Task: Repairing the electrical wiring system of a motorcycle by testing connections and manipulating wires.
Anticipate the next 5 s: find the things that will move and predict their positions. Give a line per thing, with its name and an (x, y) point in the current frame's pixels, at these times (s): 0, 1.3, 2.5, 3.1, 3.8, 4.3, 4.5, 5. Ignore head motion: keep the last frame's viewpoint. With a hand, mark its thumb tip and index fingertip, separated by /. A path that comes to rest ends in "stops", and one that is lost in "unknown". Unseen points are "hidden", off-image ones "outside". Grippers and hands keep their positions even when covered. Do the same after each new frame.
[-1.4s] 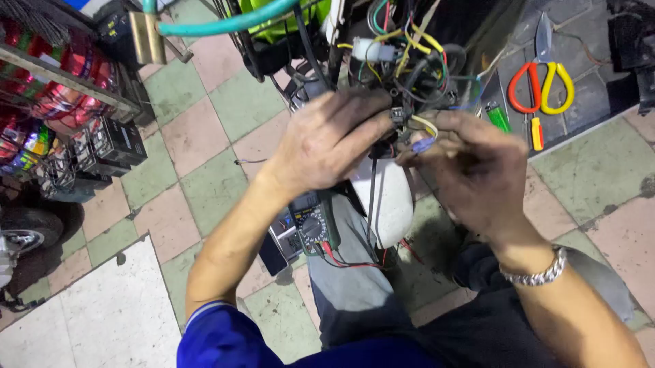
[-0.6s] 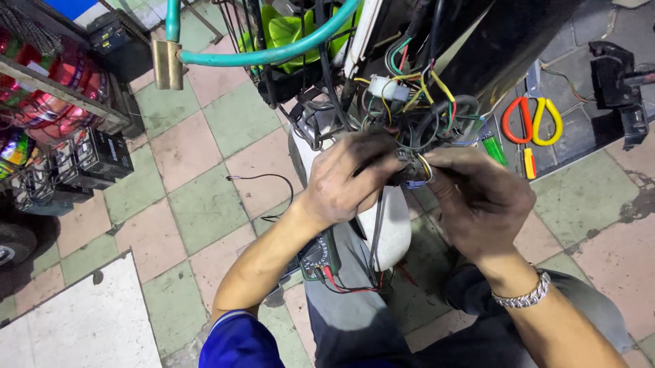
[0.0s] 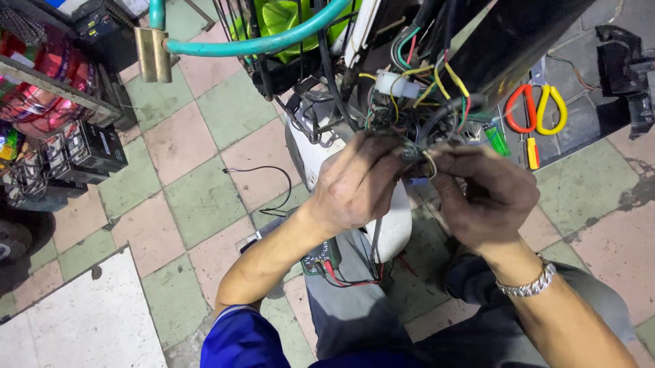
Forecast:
motorcycle wiring bundle with connectors: (418, 143) (410, 147) (407, 147) (401, 149) (410, 148) stops
multimeter test leads: (377, 235) (384, 225) (382, 222) (388, 226) (399, 224) (414, 223) (416, 220) (417, 218)
left hand: (393, 164)/(401, 151) (378, 182)/(393, 156) (381, 173)/(389, 153) (374, 176)/(387, 163) (384, 178)/(398, 163) (383, 167)/(387, 162) (382, 170)/(390, 162) (383, 171)/(392, 163)
right hand: (434, 163)/(440, 164) (414, 175)/(424, 168) (420, 179)/(417, 174) (407, 180)/(406, 170) (414, 187)/(420, 169) (417, 179)/(416, 158) (420, 175)/(423, 163) (425, 172)/(424, 164)

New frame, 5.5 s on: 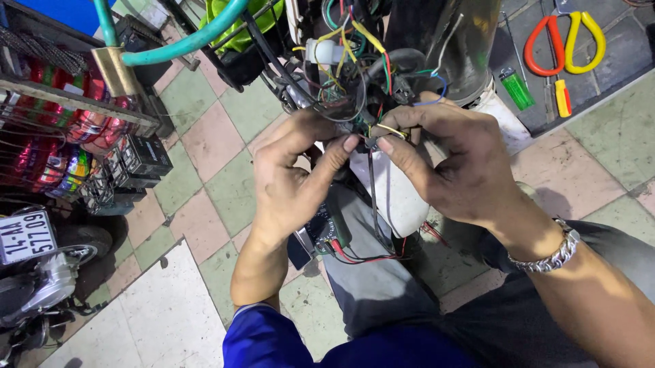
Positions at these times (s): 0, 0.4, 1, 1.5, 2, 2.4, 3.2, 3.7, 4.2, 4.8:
motorcycle wiring bundle with connectors: (366, 119) (371, 116) (376, 119) stops
multimeter test leads: (377, 194) (380, 196) (384, 196) (384, 195) (385, 194) (388, 195) (392, 196) (390, 195) stops
left hand: (354, 140)/(342, 142) (358, 135)/(343, 140) (365, 138)/(354, 144) (363, 140)/(358, 130) (371, 143)/(346, 157) (366, 143)/(365, 135) (366, 142)/(365, 136) (365, 144)/(362, 130) (354, 130)/(351, 126) (357, 135)/(342, 142)
right hand: (382, 138)/(382, 128) (381, 145)/(373, 132) (382, 143)/(380, 151) (381, 147)/(383, 139) (391, 140)/(414, 172) (384, 141)/(382, 156) (383, 138)/(394, 173) (385, 135)/(394, 174) (388, 143)/(394, 167) (388, 143)/(393, 163)

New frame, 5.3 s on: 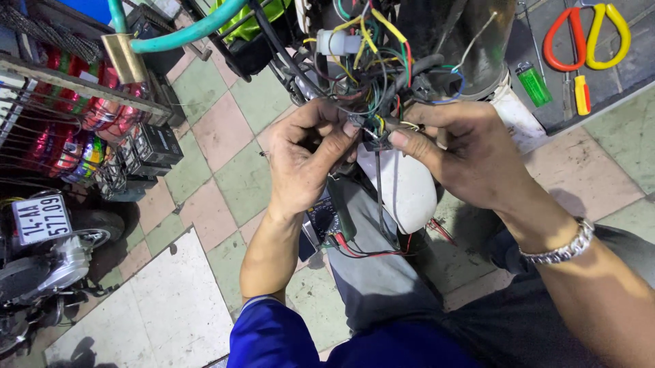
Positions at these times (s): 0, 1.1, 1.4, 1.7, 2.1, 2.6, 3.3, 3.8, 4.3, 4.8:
multimeter test leads: (381, 190) (376, 187) (365, 185) (357, 187) (349, 189) (352, 193) (351, 200) (356, 203) (364, 200) (369, 196)
left hand: (354, 126)/(351, 127) (359, 133)/(357, 126) (356, 131)/(354, 128) (352, 130)/(350, 134) (349, 131)/(351, 129) (344, 132)/(345, 135) (350, 131)/(332, 142) (352, 134)/(340, 146) (357, 144)/(359, 126) (358, 137)/(354, 120)
right hand: (392, 139)/(391, 128) (396, 134)/(410, 132) (398, 129)/(405, 123) (396, 123)/(407, 131) (392, 123)/(397, 126) (391, 126)/(402, 131) (387, 141)/(385, 131) (390, 141)/(397, 135) (403, 139)/(406, 123) (398, 139)/(402, 119)

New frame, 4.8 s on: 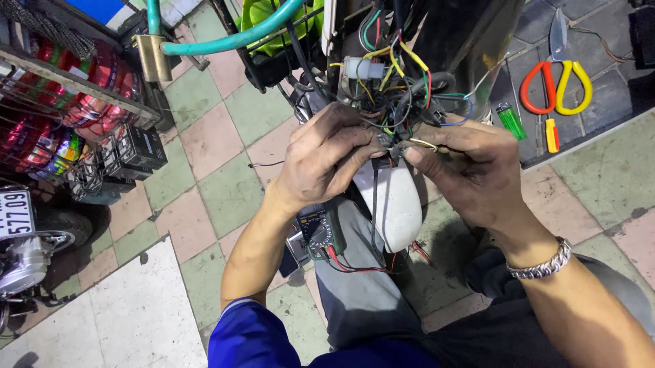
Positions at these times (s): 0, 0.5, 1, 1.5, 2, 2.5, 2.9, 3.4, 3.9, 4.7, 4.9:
left hand: (376, 149)/(373, 134) (370, 151)/(373, 136) (364, 156)/(380, 141) (367, 153)/(381, 139) (363, 159)/(384, 142) (359, 152)/(375, 132) (369, 157)/(383, 137) (367, 163)/(385, 138) (361, 161)/(385, 138) (372, 154)/(367, 139) (376, 150)/(367, 137)
right hand: (408, 155)/(412, 138) (406, 154)/(407, 141) (411, 155)/(403, 146) (409, 152)/(405, 146) (405, 150)/(410, 156) (407, 152)/(410, 153) (406, 149)/(417, 172) (407, 151)/(409, 142) (406, 152)/(397, 135) (399, 156)/(411, 143) (398, 152)/(407, 144)

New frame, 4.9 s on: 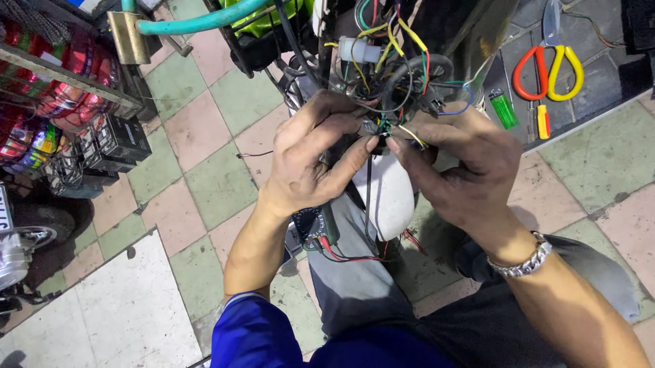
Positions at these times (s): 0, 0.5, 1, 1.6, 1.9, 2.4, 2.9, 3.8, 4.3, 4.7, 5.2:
motorcycle wiring bundle with connectors: (387, 114) (388, 113) (390, 115) (388, 114) (387, 114) (387, 115) (389, 117) (401, 137) (399, 131) (405, 122) (405, 118)
multimeter test leads: (372, 190) (373, 190) (373, 193) (370, 193) (371, 193) (368, 194) (367, 197) (364, 260) (367, 263) (369, 265) (371, 267)
left hand: (372, 138)/(363, 124) (376, 140)/(364, 126) (377, 139)/(365, 122) (364, 136)/(354, 121) (363, 133)/(356, 122) (362, 140)/(356, 127) (360, 146)/(350, 138) (375, 177)/(380, 159) (387, 173)/(388, 152) (390, 166)/(389, 154) (392, 159)/(388, 150)
right hand: (394, 139)/(403, 131) (399, 134)/(410, 129) (402, 132)/(414, 128) (401, 156)/(408, 129) (418, 151)/(443, 139) (403, 158)/(401, 147) (402, 165)/(413, 152) (407, 156)/(426, 141) (396, 158)/(408, 126) (401, 150)/(404, 131) (410, 150)/(419, 132)

